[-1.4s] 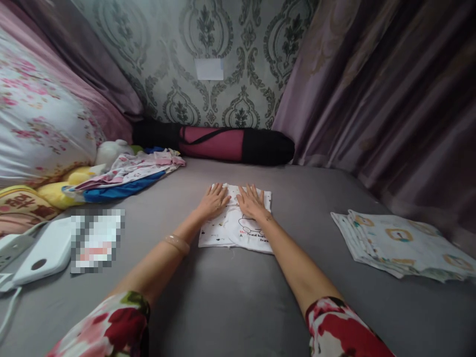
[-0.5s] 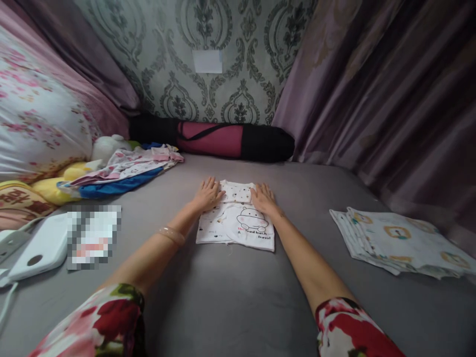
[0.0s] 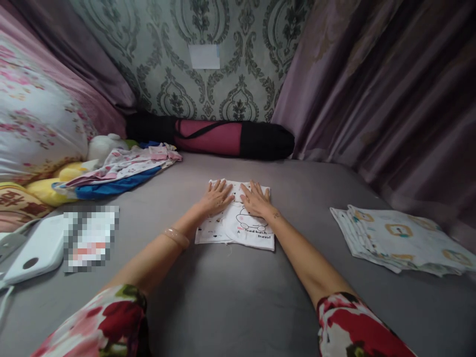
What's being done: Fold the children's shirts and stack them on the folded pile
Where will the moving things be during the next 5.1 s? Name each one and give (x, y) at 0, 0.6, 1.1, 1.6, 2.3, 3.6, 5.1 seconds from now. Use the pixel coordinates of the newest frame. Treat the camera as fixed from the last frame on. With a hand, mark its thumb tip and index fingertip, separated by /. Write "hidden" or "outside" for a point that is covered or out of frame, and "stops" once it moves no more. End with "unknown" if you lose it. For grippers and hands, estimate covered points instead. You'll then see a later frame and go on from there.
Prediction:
left hand: (234, 197)/(232, 186) (220, 203)/(215, 190) (206, 236)/(201, 223) (207, 241)/(209, 234) (197, 241)/(211, 236) (209, 200)/(208, 202) (208, 200)/(207, 201)
right hand: (241, 197)/(241, 186) (254, 205)/(251, 191) (270, 252)/(261, 243) (275, 248)/(258, 240) (276, 244)/(262, 242) (266, 203)/(267, 203) (265, 204)/(267, 204)

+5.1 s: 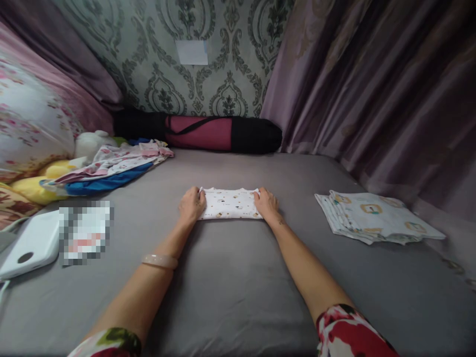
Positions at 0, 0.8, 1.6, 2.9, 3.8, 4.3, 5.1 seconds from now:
white patterned children's shirt: (230, 204) (230, 204) (227, 203) (227, 203) (227, 204) (227, 204) (235, 189)
left hand: (202, 192)/(201, 193) (198, 192)/(197, 190) (225, 202)/(224, 193) (212, 203)/(205, 192) (218, 201)/(214, 191) (207, 193)/(206, 190) (210, 179)/(212, 176)
right hand: (256, 193)/(258, 194) (256, 194)/(258, 193) (228, 203)/(226, 193) (244, 204)/(249, 193) (235, 203)/(237, 192) (251, 194)/(249, 193) (266, 186)/(262, 182)

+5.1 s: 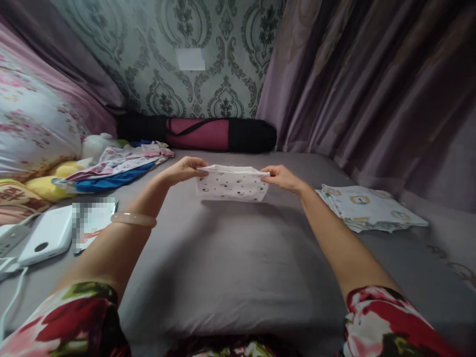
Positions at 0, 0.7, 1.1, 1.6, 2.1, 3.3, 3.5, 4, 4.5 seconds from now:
white patterned children's shirt: (233, 183) (231, 204) (232, 203) (233, 205) (227, 205) (234, 205) (234, 206) (233, 205) (287, 195)
left hand: (209, 174)/(211, 171) (223, 206)/(229, 198) (231, 203)/(229, 192) (229, 204)/(228, 192) (208, 192)/(210, 187) (205, 195)/(200, 192) (204, 196)/(198, 201) (213, 198)/(204, 200) (260, 178)/(258, 174)
right hand: (261, 180)/(258, 176) (238, 209)/(234, 198) (234, 204)/(232, 192) (241, 204)/(241, 192) (241, 200)/(243, 190) (256, 191)/(251, 187) (273, 198)/(270, 202) (255, 204)/(262, 208) (308, 198)/(309, 198)

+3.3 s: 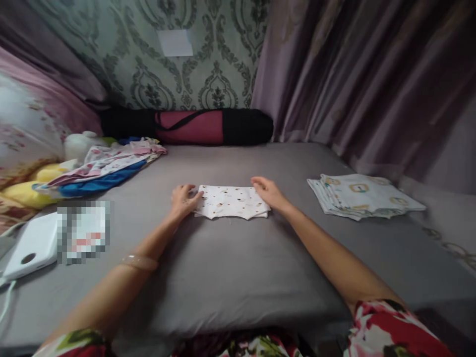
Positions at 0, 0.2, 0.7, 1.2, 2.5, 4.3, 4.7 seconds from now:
white patterned children's shirt: (232, 201) (234, 202) (243, 200) (311, 187) (375, 193) (334, 179) (334, 179)
left hand: (202, 192)/(196, 189) (201, 194)/(195, 199) (210, 196)/(201, 197) (258, 173)/(256, 168) (352, 195)/(343, 186) (216, 186)/(213, 179) (175, 171)/(178, 173)
right hand: (255, 186)/(249, 182) (273, 192)/(269, 197) (254, 199)/(262, 203) (309, 191)/(310, 191) (413, 194)/(411, 192) (314, 174)/(317, 158) (231, 196)/(232, 187)

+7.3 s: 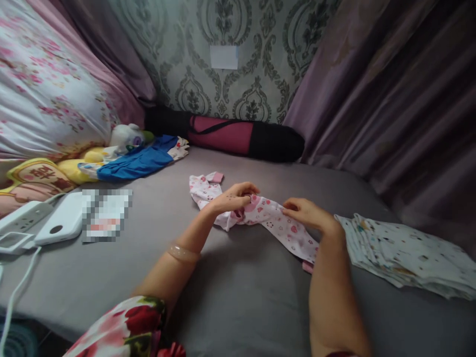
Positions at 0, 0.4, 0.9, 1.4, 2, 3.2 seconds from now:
pink-trimmed long-sleeve children's shirt: (257, 211) (251, 210) (257, 203) (258, 203) (250, 193) (250, 146)
left hand: (249, 200)/(259, 195) (257, 196)/(256, 197) (251, 199)/(240, 203) (236, 200)/(237, 199) (213, 148)/(214, 151) (217, 76)/(210, 80)
right hand: (282, 208)/(282, 210) (258, 202)/(253, 196) (274, 190)/(274, 191) (275, 195)/(275, 196) (291, 183)/(287, 185) (333, 78)/(329, 94)

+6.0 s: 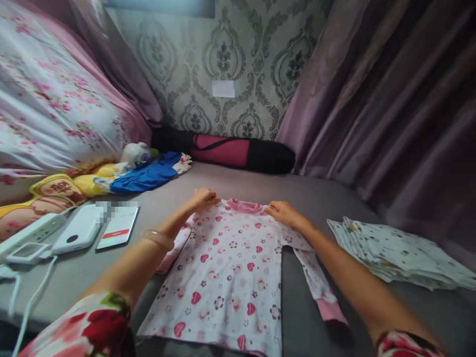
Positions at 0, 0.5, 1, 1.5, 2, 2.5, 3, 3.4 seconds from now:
pink-trimmed long-sleeve children's shirt: (227, 268) (228, 251) (233, 231) (233, 232) (233, 228) (231, 222) stops
left hand: (219, 199)/(212, 204) (221, 194)/(216, 196) (223, 185)/(218, 187) (232, 185)/(229, 187) (233, 184)/(230, 181) (265, 200)/(269, 200) (263, 201)/(269, 198) (271, 203)/(269, 196)
right hand: (267, 208)/(270, 214) (261, 203)/(264, 204) (260, 191)/(263, 192) (250, 188)/(251, 189) (271, 189)/(272, 188) (288, 224)/(296, 231) (294, 229)/(292, 223) (322, 199)/(317, 198)

